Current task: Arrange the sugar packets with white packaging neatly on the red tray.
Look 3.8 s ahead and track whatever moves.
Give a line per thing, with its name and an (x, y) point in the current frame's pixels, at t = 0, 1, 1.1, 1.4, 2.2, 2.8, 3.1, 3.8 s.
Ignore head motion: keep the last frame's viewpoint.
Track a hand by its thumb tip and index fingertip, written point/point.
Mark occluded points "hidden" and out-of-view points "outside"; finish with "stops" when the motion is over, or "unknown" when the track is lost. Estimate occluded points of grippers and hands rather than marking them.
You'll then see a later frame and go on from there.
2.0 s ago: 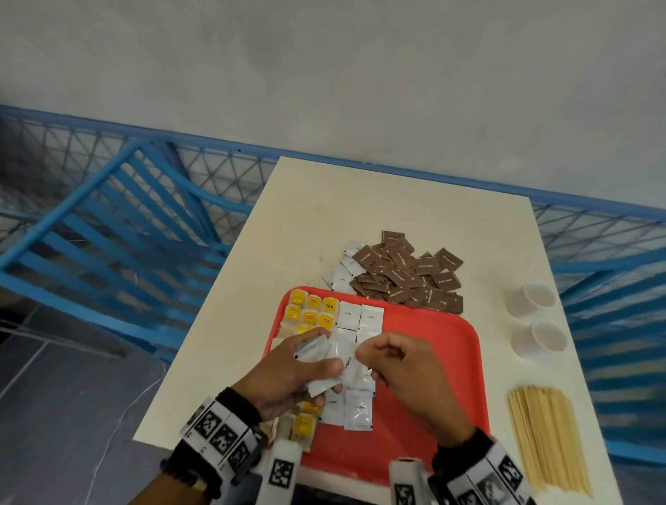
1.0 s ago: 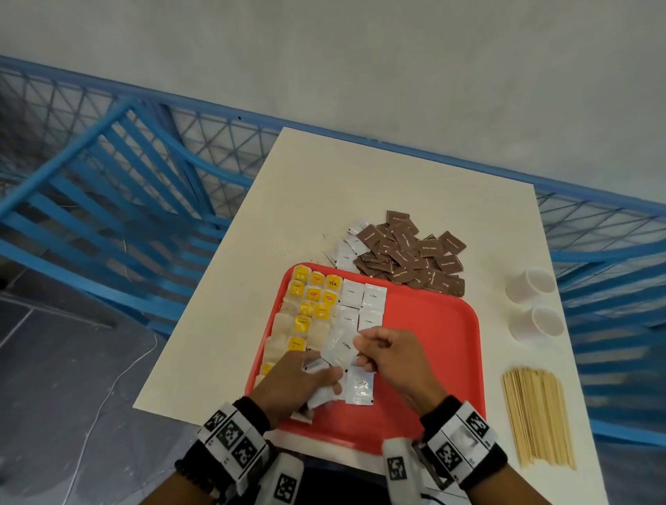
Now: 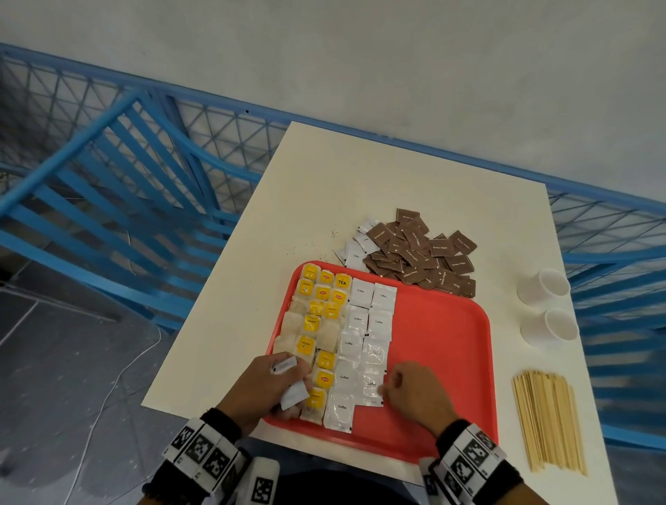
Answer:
bunch of white sugar packets: (290, 383) (321, 341) (322, 340) (324, 351) (303, 377) (324, 373) (338, 354) (325, 335)
white sugar packet: hidden (357, 348) (360, 348) (368, 340) (368, 419) stops
left hand: (313, 364)/(312, 378) (355, 336)/(346, 345) (355, 335)/(344, 348) (356, 340)/(346, 357) (329, 371)/(326, 388) (345, 367)/(359, 346) (363, 340)/(375, 322) (357, 349)/(344, 357)
right hand: (381, 384)/(392, 394) (370, 334)/(371, 345) (371, 326)/(373, 340) (377, 331)/(379, 341) (376, 419)/(386, 427) (394, 373)/(405, 387) (360, 353)/(360, 347) (367, 356)/(369, 355)

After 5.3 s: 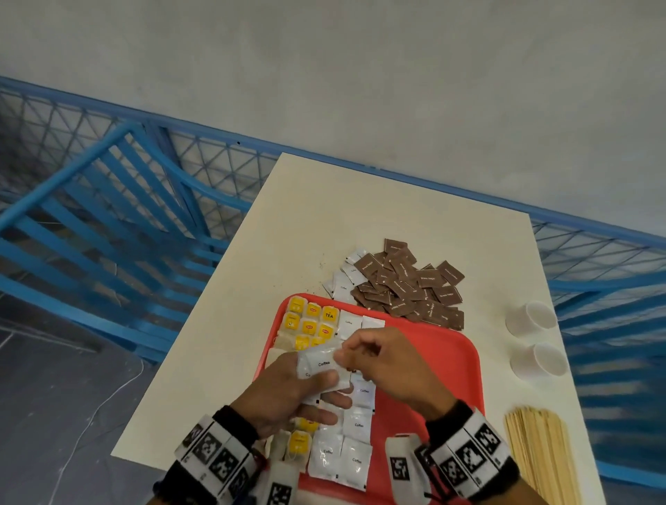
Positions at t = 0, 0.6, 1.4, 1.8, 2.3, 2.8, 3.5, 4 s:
white sugar packet: (326, 364) (349, 378) (372, 331) stops
white sugar packet: hidden hidden (302, 393) (315, 374) (348, 400) (351, 354) (342, 350) (344, 350)
left hand: (349, 369)/(349, 359) (351, 386)/(344, 398) (307, 349)/(323, 386) (301, 321)/(352, 362) (350, 406)/(331, 422) (327, 380)/(320, 403) (312, 369)/(306, 392) (296, 299)/(289, 315)
right hand: (336, 353)/(341, 362) (355, 374)/(357, 383) (382, 329)/(385, 338) (328, 366)/(334, 373) (344, 373)/(345, 386) (358, 351)/(360, 363) (354, 352)/(360, 365) (345, 288)/(329, 280)

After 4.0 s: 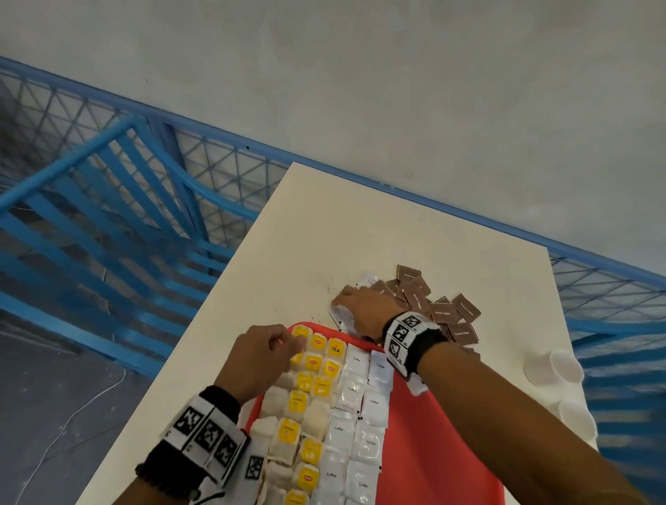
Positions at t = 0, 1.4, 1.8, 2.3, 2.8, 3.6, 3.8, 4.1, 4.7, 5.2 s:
bunch of white sugar packets: (343, 315) (302, 340) (293, 328) (293, 338) (282, 355) (348, 393) (354, 412) (354, 444) (330, 474) (305, 475)
small bunch of white sugar packets: (367, 281) (370, 294) (353, 295) (370, 281) (385, 269) (362, 394) hidden hidden hidden hidden
white sugar packet: hidden hidden hidden hidden hidden hidden (382, 419) (386, 429) (371, 450) (379, 404)
left hand: (304, 336)/(295, 356) (306, 326)/(322, 332) (301, 311)/(313, 312) (308, 340)/(315, 321) (300, 333)/(307, 349) (374, 385)/(377, 355) (381, 403)/(388, 378) (383, 431)/(376, 447) (357, 467)/(347, 479) (331, 455)/(327, 469)
right hand: (355, 320)/(337, 308) (366, 296)/(381, 275) (360, 282)/(360, 289) (354, 305)/(357, 283) (387, 266)/(382, 260) (381, 409)/(378, 363) (382, 405)/(386, 386) (393, 415)/(397, 422) (377, 450)/(379, 454) (386, 405)/(392, 412)

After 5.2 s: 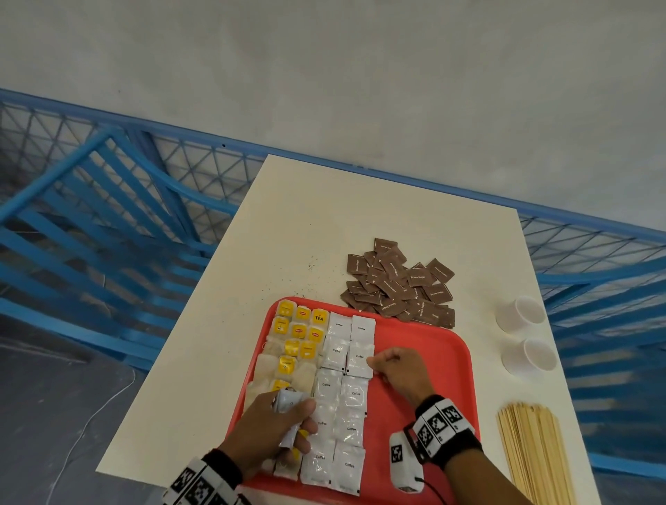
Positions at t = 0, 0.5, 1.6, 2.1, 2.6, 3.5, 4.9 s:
bunch of white sugar packets: (289, 414) (296, 407) (302, 414) (290, 424) (280, 425) (276, 416) (298, 404)
white sugar packet: hidden hidden (338, 375) (332, 421) (331, 391) (331, 389) hidden
left hand: (314, 400)/(314, 415) (318, 396)/(323, 404) (331, 401)/(337, 411) (324, 425)/(311, 437) (312, 420)/(309, 431) (299, 403)/(304, 417) (334, 391)/(328, 406)
right hand: (368, 361)/(374, 367) (370, 359)/(373, 367) (351, 364)/(355, 373) (335, 407)/(345, 421) (342, 384)/(347, 385) (342, 384)/(344, 393) (350, 365)/(353, 371)

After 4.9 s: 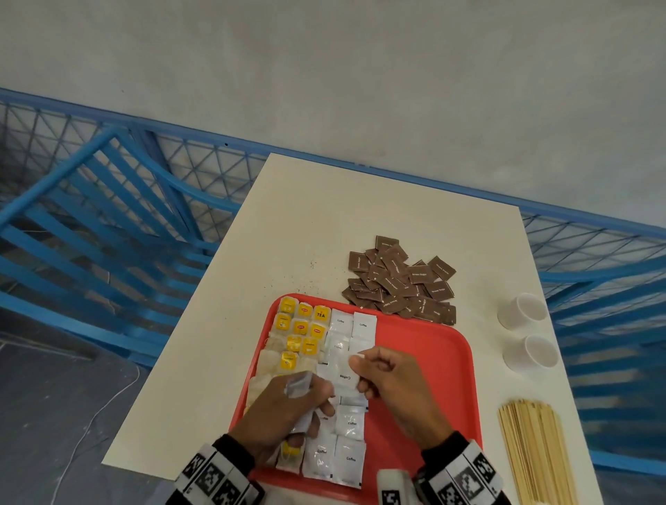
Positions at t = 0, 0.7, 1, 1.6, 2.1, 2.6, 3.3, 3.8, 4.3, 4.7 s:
bunch of white sugar packets: (300, 398) (307, 387) (307, 406) (313, 394) (318, 385) (310, 418) (283, 392) (267, 376) (264, 400) (290, 415)
white sugar packet: (344, 374) (346, 389) (346, 424) (356, 389) (354, 384) stops
white sugar packet: hidden hidden hidden hidden hidden (344, 364) (331, 385) (330, 416) (325, 419) hidden
left hand: (335, 385)/(330, 400) (336, 389)/(322, 412) (326, 415)/(320, 431) (327, 393)/(332, 374) (342, 386)/(341, 373) (346, 396)/(350, 404) (330, 360)/(324, 370) (295, 370)/(289, 389) (291, 386)/(288, 412) (289, 350)/(337, 379)
right hand: (351, 360)/(354, 366) (349, 396)/(358, 402) (351, 417)/(370, 433) (360, 385)/(374, 392) (394, 373)/(391, 371) (357, 351)/(358, 363) (343, 387)/(353, 387) (346, 415)/(352, 423) (337, 411)/(346, 433) (305, 402)/(311, 414)

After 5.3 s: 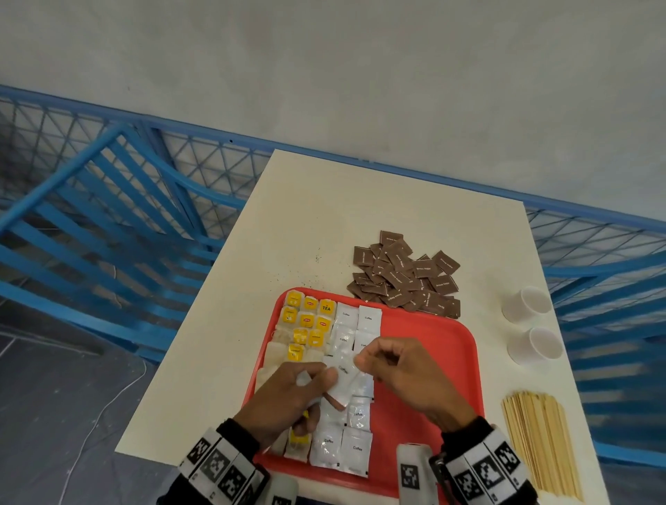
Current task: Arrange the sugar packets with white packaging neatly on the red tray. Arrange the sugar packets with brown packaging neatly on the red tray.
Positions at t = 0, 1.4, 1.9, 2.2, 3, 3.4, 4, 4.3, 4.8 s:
white sugar packet: (343, 376) (361, 414) stops
white sugar packet: hidden (315, 397) (332, 384) (338, 378) (329, 451) (326, 442) hidden hidden hidden
bunch of brown sugar packets: (371, 286) (371, 286) (371, 286) (371, 286) (371, 286) (371, 286) (368, 274) (373, 273) (388, 256)
left hand: (341, 368)/(339, 396) (314, 348)/(345, 362) (345, 368)/(346, 377) (342, 382)/(324, 382) (303, 415)/(294, 425) (319, 399)/(307, 411) (325, 281)/(316, 298) (328, 293)/(320, 307) (345, 269)/(344, 276)
right hand: (354, 356)/(358, 366) (368, 378)/(374, 389) (341, 381)/(349, 389) (336, 362)/(341, 371) (354, 435)/(351, 440) (338, 423)/(353, 420) (350, 288)/(370, 266) (372, 278)/(370, 269) (383, 266)/(393, 267)

